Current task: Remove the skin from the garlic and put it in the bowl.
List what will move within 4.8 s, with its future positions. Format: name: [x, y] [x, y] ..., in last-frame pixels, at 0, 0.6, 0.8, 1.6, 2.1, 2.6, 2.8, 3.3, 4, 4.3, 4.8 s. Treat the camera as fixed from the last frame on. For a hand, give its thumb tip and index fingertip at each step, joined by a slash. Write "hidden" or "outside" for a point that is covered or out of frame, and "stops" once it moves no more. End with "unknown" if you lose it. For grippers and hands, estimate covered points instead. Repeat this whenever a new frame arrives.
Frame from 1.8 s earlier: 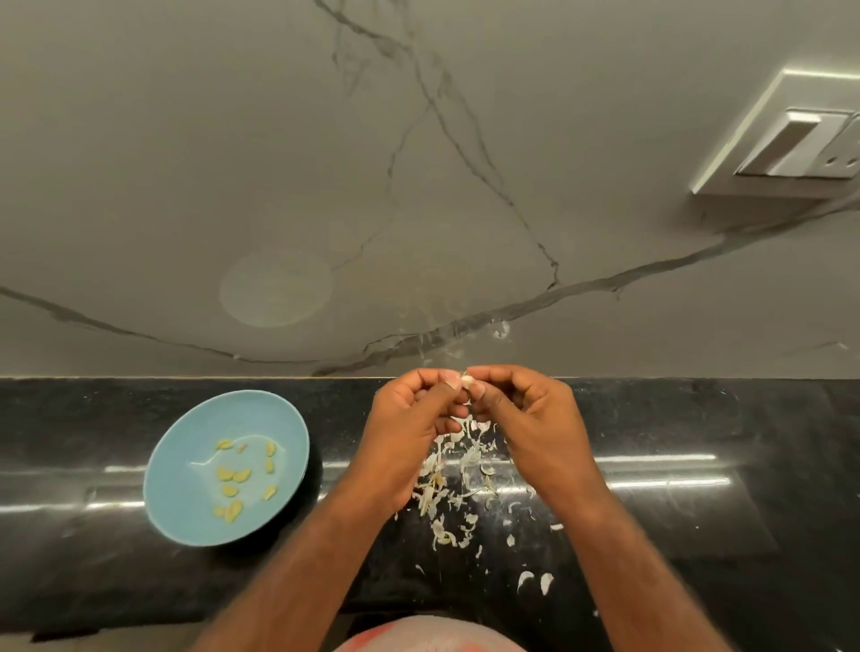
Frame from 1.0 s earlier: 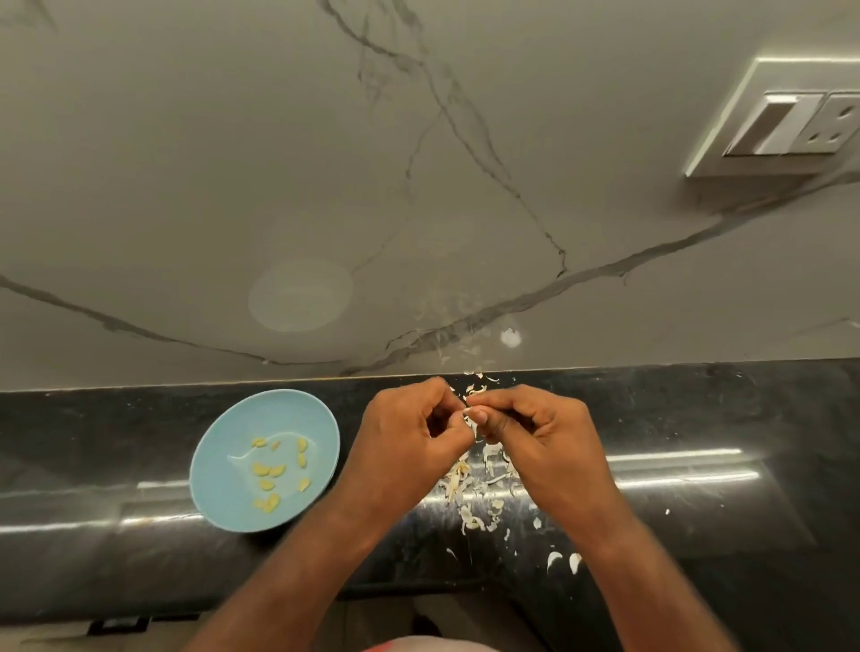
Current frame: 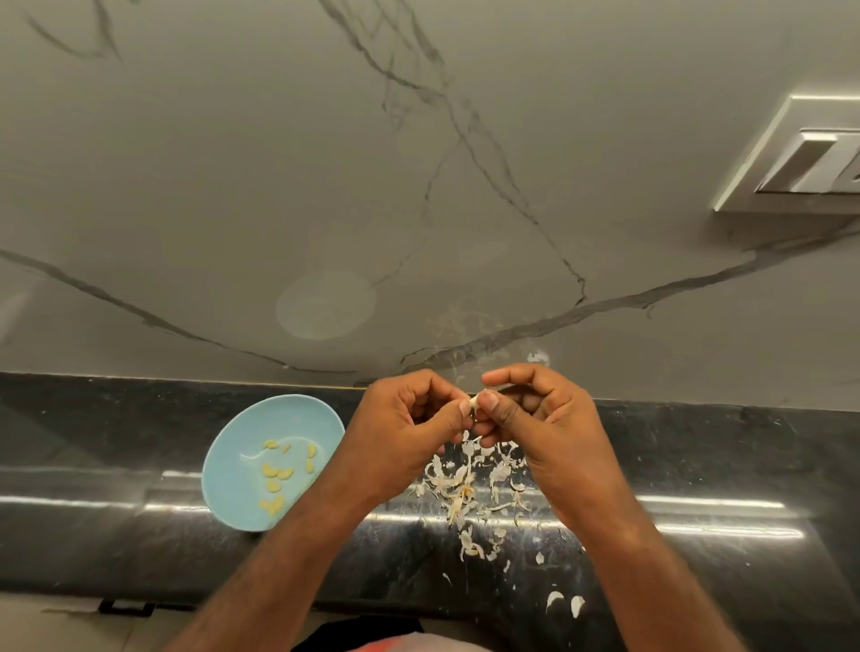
garlic clove: [474, 402] [480, 405] [476, 404] [521, 379] [489, 379] [486, 381] [480, 377] [481, 390] [519, 388] [529, 389] [518, 398]
left hand: [468, 404]/[469, 408] [481, 409]/[478, 416] [480, 410]/[472, 413] [462, 385]/[476, 380] [493, 380]/[495, 382] [481, 373]/[493, 381] [471, 374]/[480, 381] [488, 390]/[482, 398] [471, 398]/[479, 403] [477, 399]/[480, 403] [492, 401]/[483, 412]
right hand: [484, 401]/[482, 383] [481, 416]/[477, 383] [475, 414]/[470, 393] [535, 389]/[516, 367] [500, 390]/[488, 368] [491, 394]/[484, 368] [485, 392]/[477, 368] [483, 403]/[482, 380] [521, 393]/[515, 379] [536, 398]/[523, 378] [520, 406]/[512, 379]

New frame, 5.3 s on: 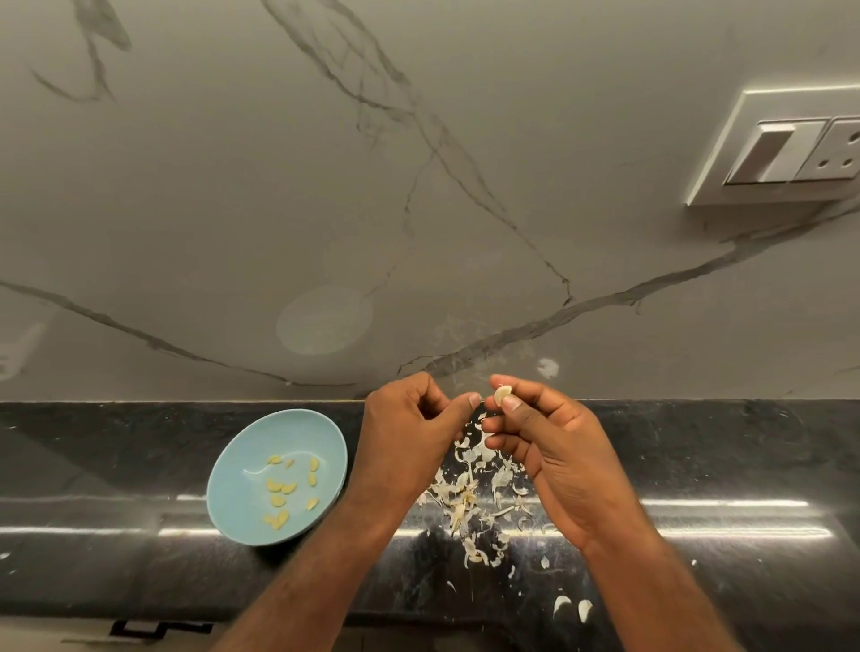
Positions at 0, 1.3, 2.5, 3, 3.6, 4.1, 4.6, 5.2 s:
garlic clove: [503, 394] [492, 386] [483, 393] [467, 392] [468, 388] [476, 386] [474, 385] [466, 392]
left hand: [473, 393]/[453, 416] [486, 393]/[495, 372] [478, 389]/[487, 379] [458, 383]/[472, 379] [458, 384]/[466, 379] [470, 388]/[478, 382] [467, 380]/[473, 381] [461, 378]/[460, 386]
right hand: [504, 403]/[492, 382] [497, 398]/[493, 384] [480, 387]/[484, 403] [512, 381]/[499, 389] [463, 398]/[461, 389] [482, 392]/[471, 406] [482, 387]/[470, 404] [477, 397]/[468, 390]

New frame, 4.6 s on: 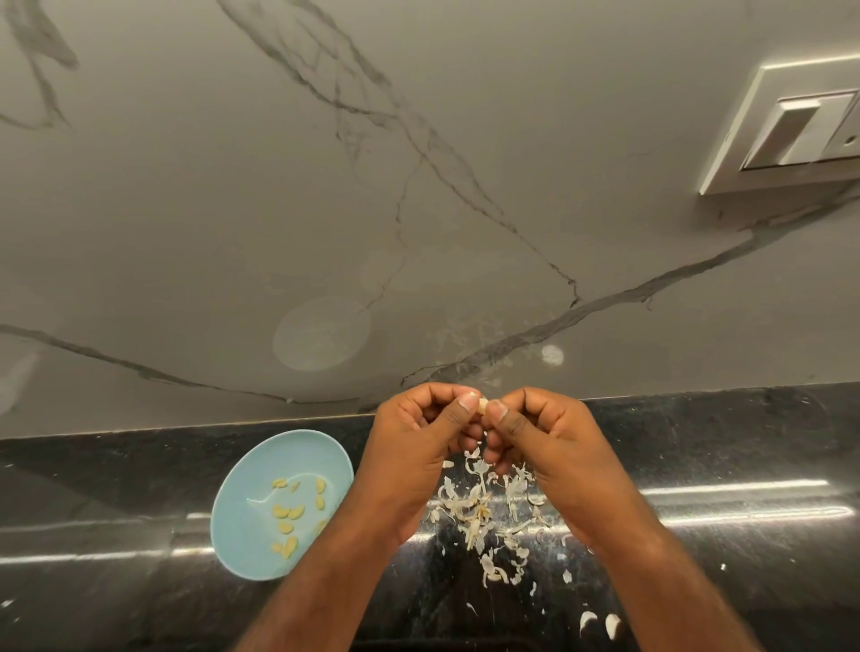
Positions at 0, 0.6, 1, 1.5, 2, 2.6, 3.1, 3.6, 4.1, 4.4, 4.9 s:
garlic clove: [482, 405] [474, 412] [470, 417] [468, 408] [460, 413] [463, 410] [476, 406] [473, 407] [477, 397] [478, 396] [467, 412]
left hand: [474, 400]/[481, 399] [468, 397]/[467, 405] [466, 399]/[469, 411] [470, 418]/[473, 396] [459, 425]/[465, 397] [461, 416]/[460, 404] [472, 410]/[478, 398] [473, 407]/[476, 408] [449, 403]/[464, 406] [466, 413]/[475, 397] [447, 417]/[456, 423]
right hand: [491, 408]/[479, 427] [487, 419]/[476, 409] [485, 416]/[478, 420] [474, 413]/[476, 421] [522, 388]/[504, 396] [485, 407]/[483, 389] [483, 409]/[474, 399] [483, 407]/[470, 397] [480, 404]/[473, 384] [484, 403]/[476, 392] [470, 419]/[463, 412]

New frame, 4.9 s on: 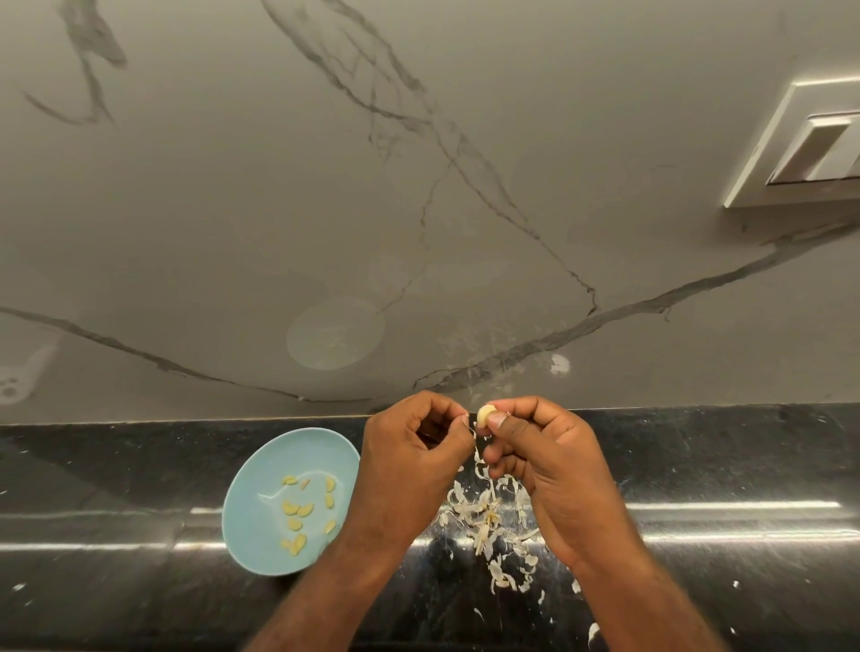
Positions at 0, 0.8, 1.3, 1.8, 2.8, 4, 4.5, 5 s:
garlic clove: [485, 415] [491, 426] [512, 419] [513, 407] [491, 428] stops
left hand: [465, 420]/[474, 425] [484, 431]/[498, 433] [472, 415]/[485, 418] [482, 423]/[500, 421] [486, 424]/[500, 431] [492, 414]/[499, 427] [480, 405]/[494, 426] [482, 398]/[494, 423]
right hand: [488, 422]/[481, 415] [492, 429]/[491, 425] [516, 423]/[508, 416] [518, 410]/[505, 402] [495, 432]/[484, 411] [505, 430]/[496, 417] [505, 431]/[497, 416] [491, 431]/[487, 414]

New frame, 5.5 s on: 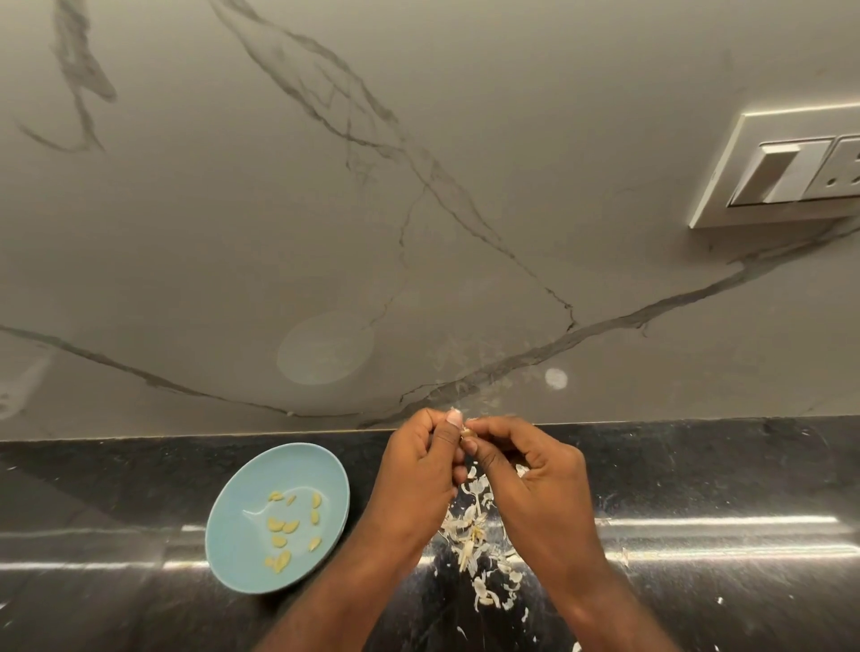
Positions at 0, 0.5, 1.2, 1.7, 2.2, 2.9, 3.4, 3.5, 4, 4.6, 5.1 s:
garlic clove: [465, 433] [480, 419] [476, 412] [466, 429] [460, 436] [478, 418] [479, 417] [475, 423] [468, 423] [482, 423] [467, 429]
left hand: [456, 411]/[472, 441] [448, 410]/[460, 432] [447, 406]/[459, 399] [458, 424]/[465, 432] [457, 434]/[465, 442] [444, 434]/[447, 445] [436, 423]/[453, 406] [451, 418]/[462, 395] [451, 427]/[471, 424] [450, 436]/[467, 431] [444, 426]/[459, 424]
right hand: [472, 442]/[462, 425] [479, 429]/[481, 417] [478, 424]/[476, 404] [470, 437]/[465, 417] [470, 439]/[456, 423] [477, 427]/[475, 414] [488, 423]/[471, 407] [488, 423]/[476, 407] [472, 432]/[465, 419] [487, 423]/[485, 419] [471, 432]/[471, 429]

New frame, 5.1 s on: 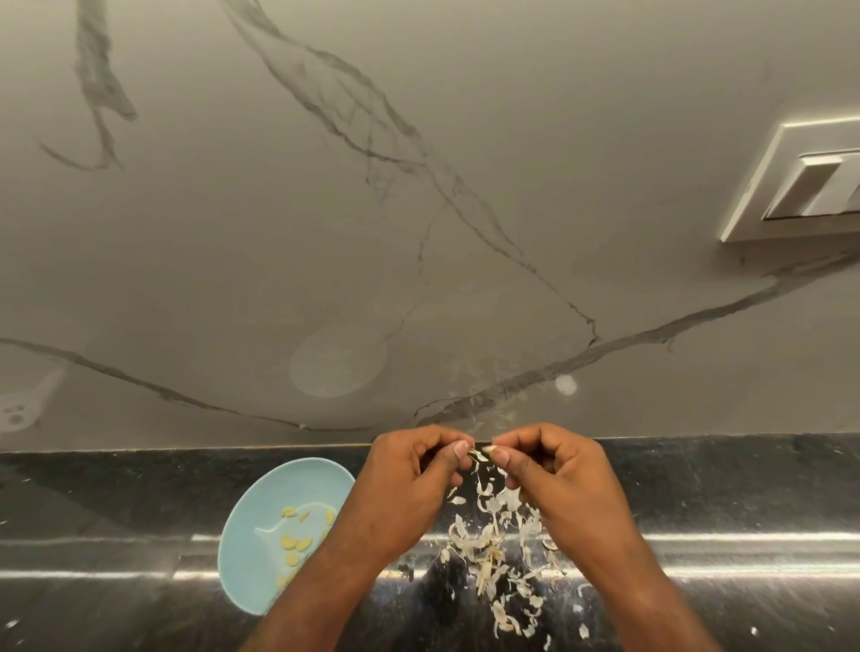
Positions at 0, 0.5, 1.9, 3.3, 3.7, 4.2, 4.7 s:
garlic clove: [489, 450] [478, 447] [476, 465] [478, 451] [482, 456] [488, 473] hidden
left hand: [465, 447]/[480, 444] [454, 448]/[471, 430] [471, 447]/[473, 494] [471, 453]/[477, 450] [477, 458]/[483, 460] [478, 471]/[474, 478] [479, 464]/[467, 504]
right hand: [493, 454]/[493, 450] [483, 450]/[477, 447] [480, 467]/[472, 463] [482, 463]/[475, 450] [486, 464]/[477, 478] [495, 452]/[478, 499] [489, 457]/[480, 505]

